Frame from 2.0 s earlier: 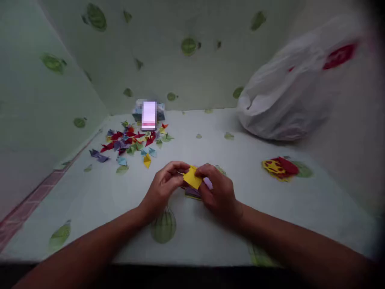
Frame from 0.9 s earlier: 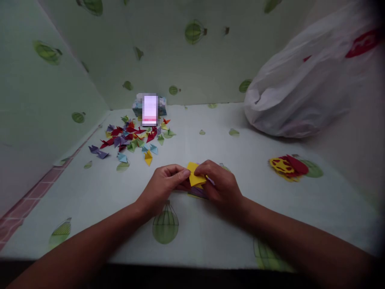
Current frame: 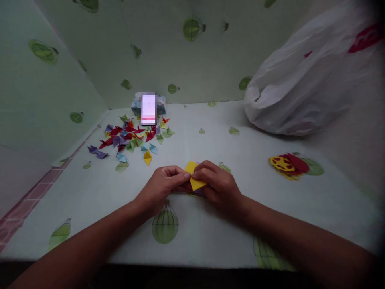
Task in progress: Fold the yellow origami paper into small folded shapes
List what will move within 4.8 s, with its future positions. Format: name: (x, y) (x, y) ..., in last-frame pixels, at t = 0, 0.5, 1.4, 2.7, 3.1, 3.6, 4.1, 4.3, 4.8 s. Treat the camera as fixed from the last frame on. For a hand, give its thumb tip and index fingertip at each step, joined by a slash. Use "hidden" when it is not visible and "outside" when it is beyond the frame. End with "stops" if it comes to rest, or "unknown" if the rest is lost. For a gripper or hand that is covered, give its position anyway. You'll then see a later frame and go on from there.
small folded yellow origami paper: (197, 181) (194, 176) (194, 167) stops
left hand: (193, 174)/(189, 182) (191, 172)/(189, 179) (186, 166)/(184, 170) (188, 174)/(187, 172) (188, 174)/(187, 171) (188, 174)/(186, 172) (188, 175)/(187, 174) (187, 175)/(187, 174) (185, 174)/(184, 171)
right hand: (198, 179)/(196, 186) (201, 176)/(195, 171) (203, 164)/(204, 159) (198, 168)/(196, 175) (199, 169)/(196, 175) (200, 170)/(196, 177) (200, 171)/(199, 176) (198, 173)/(199, 176) (196, 171)/(198, 177)

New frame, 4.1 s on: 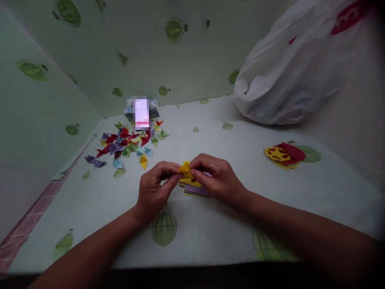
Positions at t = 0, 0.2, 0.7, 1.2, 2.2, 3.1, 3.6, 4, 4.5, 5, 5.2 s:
small folded yellow origami paper: (185, 169) (186, 171) (184, 168) (181, 172) (183, 174) (182, 173) (182, 177) (186, 174) (186, 173) (185, 177) (185, 176)
left hand: (180, 175)/(179, 174) (180, 175)/(179, 174) (178, 175)/(177, 172) (182, 177)/(177, 167) (183, 175)/(183, 176) (185, 174)/(183, 174) (188, 177)/(186, 177) (185, 172)/(183, 178) (182, 172)/(179, 181) (183, 173)/(180, 181) (186, 176)/(183, 183)
right hand: (193, 171)/(191, 175) (190, 173)/(191, 175) (187, 171)/(190, 176) (189, 174)/(189, 178) (187, 176)/(187, 180) (187, 176)/(185, 182) (187, 175)/(192, 182) (189, 168)/(195, 173) (190, 165)/(197, 172) (188, 174)/(194, 181) (189, 174)/(194, 180)

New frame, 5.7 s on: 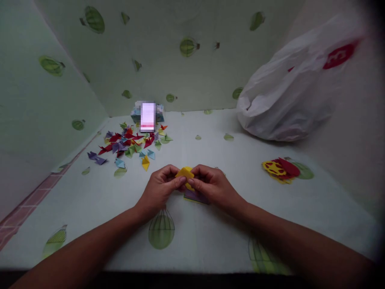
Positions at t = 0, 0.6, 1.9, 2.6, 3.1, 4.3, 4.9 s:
left hand: (188, 177)/(183, 179) (188, 180)/(184, 181) (187, 176)/(184, 182) (180, 169)/(182, 180) (182, 173)/(180, 180) (187, 178)/(184, 181) (187, 178)/(182, 180)
right hand: (187, 180)/(190, 184) (189, 180)/(192, 184) (186, 180)/(196, 189) (190, 178)/(197, 187) (189, 177)/(196, 178) (188, 179)/(194, 183) (190, 178)/(195, 178)

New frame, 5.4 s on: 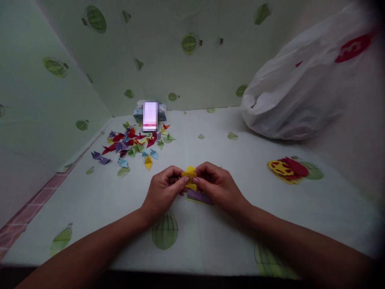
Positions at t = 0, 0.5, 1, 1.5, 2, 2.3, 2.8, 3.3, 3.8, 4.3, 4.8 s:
left hand: (190, 179)/(186, 179) (188, 177)/(182, 175) (188, 177)/(184, 175) (187, 177)/(184, 176) (190, 179)/(191, 174) (189, 179)/(190, 175) (187, 178)/(186, 179) (188, 178)/(183, 175) (189, 177)/(186, 170) (191, 181)/(185, 188) (190, 180)/(185, 189)
right hand: (192, 179)/(196, 180) (192, 179)/(198, 181) (192, 181)/(195, 182) (191, 180)/(194, 182) (191, 180)/(191, 185) (191, 181)/(191, 184) (192, 181)/(194, 185) (191, 180)/(197, 183) (192, 181)/(200, 187) (192, 182)/(201, 191) (189, 181)/(201, 191)

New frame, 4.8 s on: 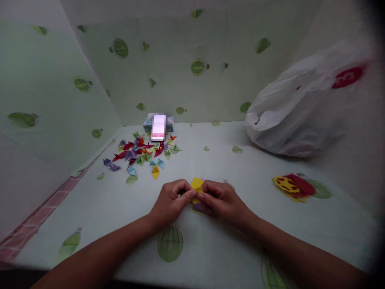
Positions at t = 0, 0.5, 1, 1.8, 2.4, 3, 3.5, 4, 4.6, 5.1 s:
left hand: (197, 191)/(191, 200) (196, 187)/(193, 192) (195, 189)/(194, 189) (190, 190)/(194, 190) (194, 188)/(195, 191) (194, 185)/(196, 179) (196, 191)/(197, 187) (193, 180)/(195, 183) (193, 183)/(192, 186) (194, 184)/(192, 187)
right hand: (196, 193)/(207, 203) (199, 188)/(201, 193) (201, 191)/(201, 192) (202, 188)/(201, 186) (200, 192)/(205, 195) (202, 185)/(206, 187) (200, 188)/(201, 185) (199, 187)/(202, 187) (197, 193)/(198, 188) (197, 192)/(199, 188)

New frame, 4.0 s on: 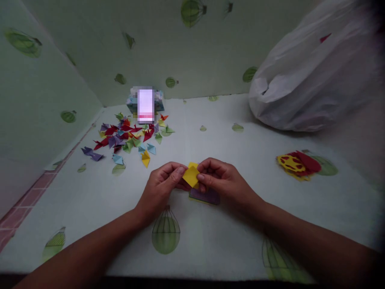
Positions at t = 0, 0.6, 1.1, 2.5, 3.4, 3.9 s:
small folded yellow origami paper: (191, 176) (191, 177) (191, 177) (194, 179) (196, 184) (198, 183)
left hand: (187, 169)/(190, 171) (188, 171)/(187, 174) (189, 172)/(187, 175) (192, 178)/(189, 179) (192, 181)/(193, 184) (194, 183)/(195, 181)
right hand: (195, 177)/(198, 175) (193, 184)/(194, 176) (193, 182)/(195, 176) (196, 175)/(201, 180) (197, 179)/(199, 187) (197, 173)/(200, 177)

